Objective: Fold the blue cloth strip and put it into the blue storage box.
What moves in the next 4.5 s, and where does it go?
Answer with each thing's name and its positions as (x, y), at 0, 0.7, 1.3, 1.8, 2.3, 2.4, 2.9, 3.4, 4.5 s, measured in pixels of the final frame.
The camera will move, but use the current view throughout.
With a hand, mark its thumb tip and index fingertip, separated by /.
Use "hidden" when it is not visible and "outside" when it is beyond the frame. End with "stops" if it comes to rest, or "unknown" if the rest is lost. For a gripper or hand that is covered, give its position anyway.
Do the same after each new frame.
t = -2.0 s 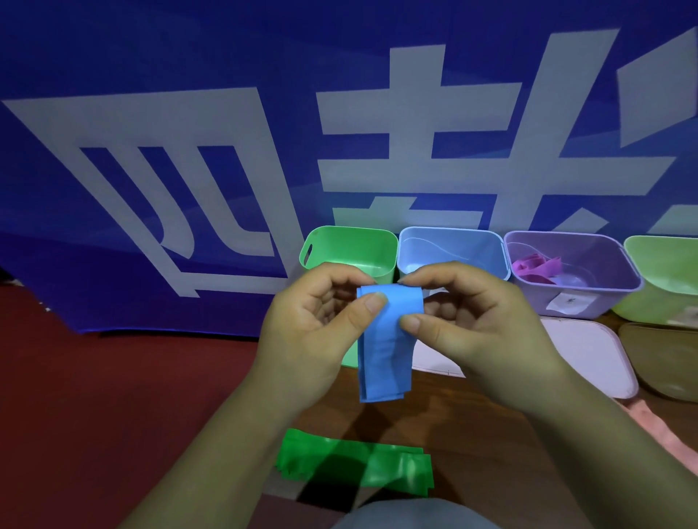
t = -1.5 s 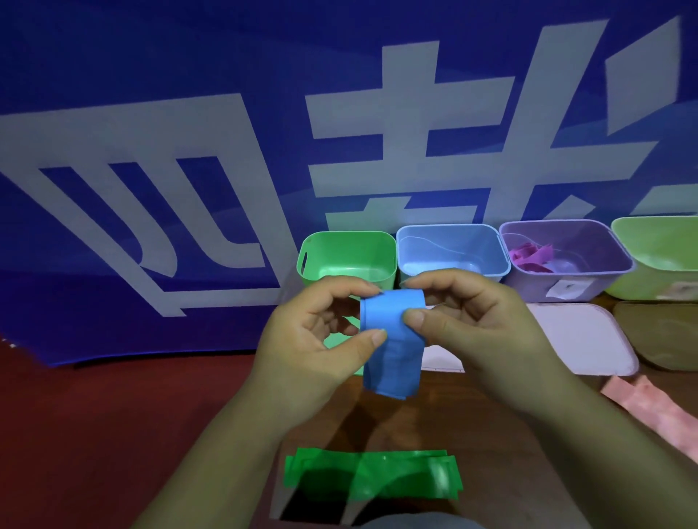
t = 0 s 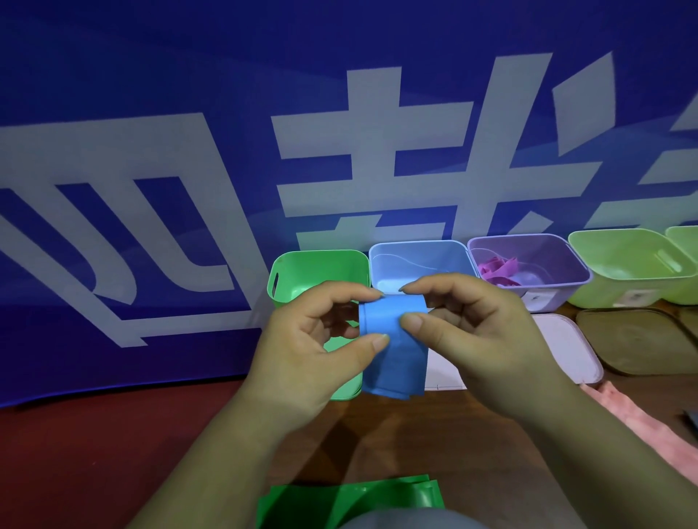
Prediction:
blue cloth strip: (395, 346) (380, 346) (382, 343) (382, 342) (386, 342) (388, 341) (387, 337) (385, 333) (381, 318)
left hand: (385, 336)/(380, 290) (373, 329)/(363, 287) (370, 339)/(369, 292) (370, 339)/(367, 295) (374, 338)/(370, 286) (377, 341)/(369, 285) (374, 335)/(370, 289) (377, 328)/(372, 289) (369, 318)/(367, 286)
right hand: (406, 323)/(405, 295) (395, 340)/(392, 295) (393, 326)/(391, 292) (395, 340)/(394, 288) (401, 340)/(397, 299) (403, 336)/(399, 297) (404, 331)/(398, 289) (399, 332)/(399, 286) (400, 323)/(394, 291)

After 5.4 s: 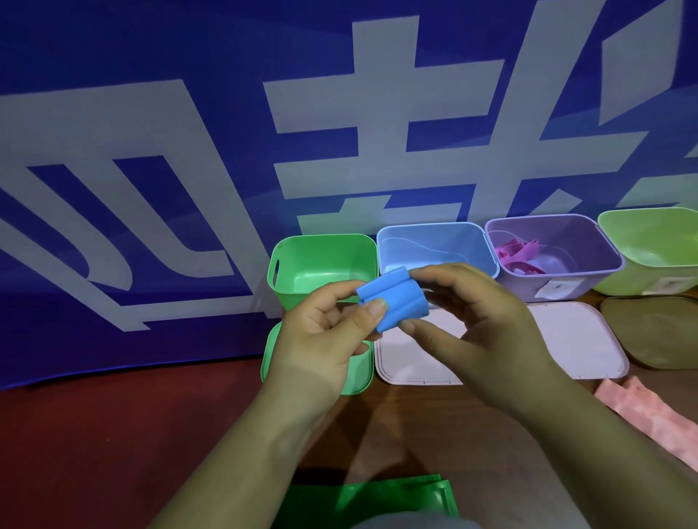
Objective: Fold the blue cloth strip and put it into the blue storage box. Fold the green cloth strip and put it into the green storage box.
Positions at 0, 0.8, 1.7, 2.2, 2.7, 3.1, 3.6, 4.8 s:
blue cloth strip: (395, 300) (403, 269) (407, 261) (408, 276) (410, 274) (410, 274) (410, 274) hidden
left hand: (392, 301)/(374, 286) (389, 254)/(394, 271) (388, 273)/(385, 260) (386, 273)/(383, 264) (382, 279)/(376, 264) (360, 331)/(349, 310) (340, 483)/(334, 441) outside/(389, 494)
right hand: (405, 325)/(409, 274) (410, 285)/(404, 260) (411, 268)/(408, 255) (412, 279)/(406, 267) (414, 271)/(411, 254) (410, 301)/(413, 273) (409, 461)/(402, 423) (449, 509)/(448, 499)

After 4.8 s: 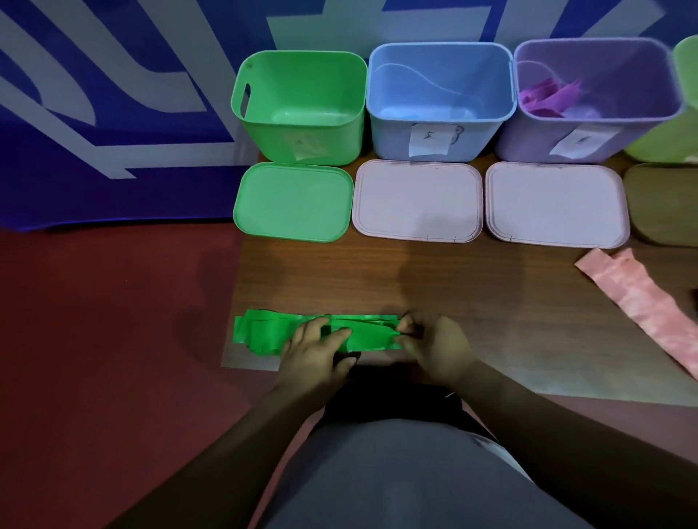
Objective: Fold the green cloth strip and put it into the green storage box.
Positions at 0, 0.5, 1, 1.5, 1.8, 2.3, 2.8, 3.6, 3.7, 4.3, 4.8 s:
green cloth strips: (323, 330) (352, 332) (358, 336) (355, 335) (356, 321) (352, 271) (348, 255) (356, 253) (351, 260) (314, 305) (315, 326)
left hand: (354, 357)/(347, 327) (377, 333)/(382, 311) (355, 324)/(356, 328) (351, 319)/(352, 325) (355, 298)/(357, 299) (330, 236)/(336, 221) (340, 189)/(337, 165) (330, 196)/(339, 171) (332, 198)/(334, 187) (277, 280)/(279, 275) (273, 302)/(279, 302)
right hand: (400, 342)/(399, 334) (398, 330)/(391, 299) (404, 345)/(410, 323) (403, 339)/(407, 325) (406, 298)/(415, 278) (381, 194)/(377, 188) (376, 172)/(379, 147) (372, 195)/(367, 174) (367, 197)/(361, 178) (389, 323)/(393, 319) (378, 334)/(380, 320)

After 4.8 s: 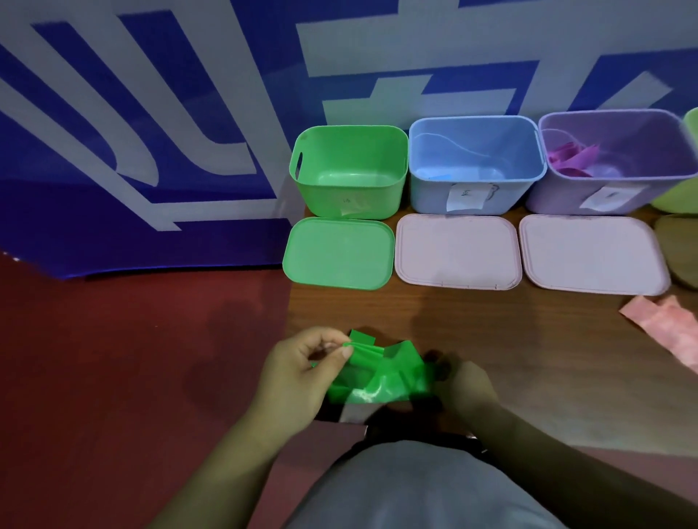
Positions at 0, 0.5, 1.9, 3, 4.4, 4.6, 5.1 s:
green cloth strips: (369, 373) (381, 353) (497, 341) (361, 353) (364, 333) (361, 337) (369, 319)
left hand: (347, 349)/(351, 349) (354, 326)/(359, 324) (471, 274)/(482, 228) (351, 333)/(358, 332) (361, 272)/(361, 245) (368, 266)/(352, 224) (353, 266)/(357, 216)
right hand: (431, 382)/(430, 368) (454, 334)/(451, 309) (533, 275)/(515, 233) (438, 385)/(437, 373) (401, 273)/(401, 242) (401, 268)/(402, 241) (389, 261)/(388, 240)

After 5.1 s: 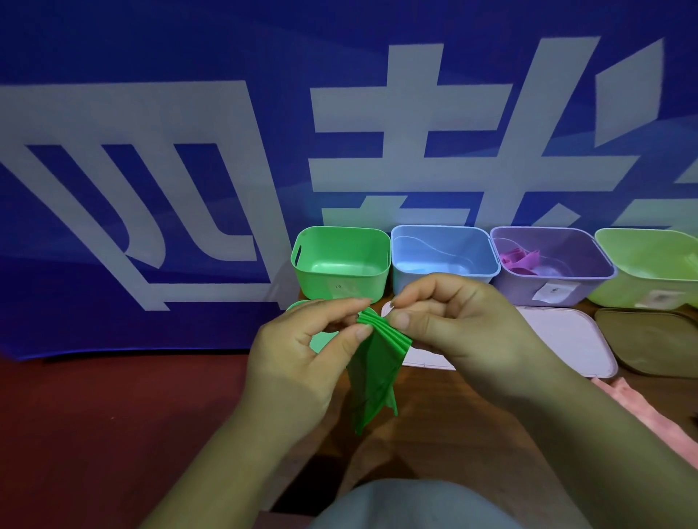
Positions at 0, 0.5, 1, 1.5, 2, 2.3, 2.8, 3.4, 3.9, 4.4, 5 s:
green cloth strips: (376, 365) (363, 364) (361, 299) (338, 321) (378, 313) (446, 317) (515, 299) (518, 287) (516, 286) stops
left hand: (363, 326)/(369, 290) (353, 293)/(352, 289) (343, 226)/(343, 207) (331, 237)/(331, 198) (370, 233)/(381, 220) (427, 231)/(444, 221) (472, 223)/(474, 209) (503, 221)/(510, 202) (505, 228)/(517, 200) (483, 229)/(493, 201) (492, 239)/(498, 203)
right hand: (391, 321)/(389, 308) (374, 321)/(374, 281) (379, 228)/(379, 205) (357, 209)/(359, 201) (400, 223)/(397, 218) (463, 215)/(457, 221) (502, 234)/(505, 206) (522, 218)/(525, 199) (528, 213)/(521, 201) (516, 239)/(524, 206) (516, 234)/(520, 214)

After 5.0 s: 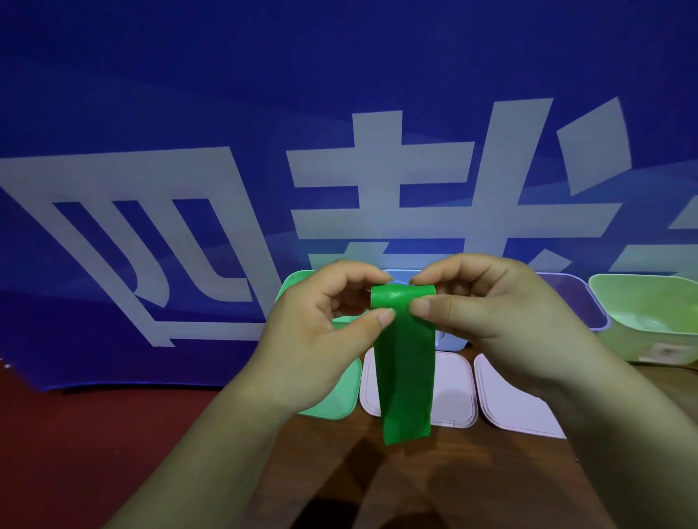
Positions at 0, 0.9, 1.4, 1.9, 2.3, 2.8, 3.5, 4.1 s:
green cloth strips: (405, 362) (410, 356) (410, 349) (406, 360) (404, 348) (401, 358) (403, 360) (412, 353)
left hand: (389, 313)/(393, 278) (391, 298)/(392, 275) (397, 310)/(398, 277) (396, 311)/(398, 277) (390, 305)/(388, 275) (391, 306)/(388, 276) (390, 310)/(394, 272) (390, 302)/(394, 271)
right hand: (412, 309)/(415, 289) (410, 315)/(413, 284) (420, 309)/(418, 285) (428, 299)/(417, 286) (413, 318)/(413, 284) (418, 307)/(411, 284) (419, 300)/(414, 282) (420, 312)/(420, 275)

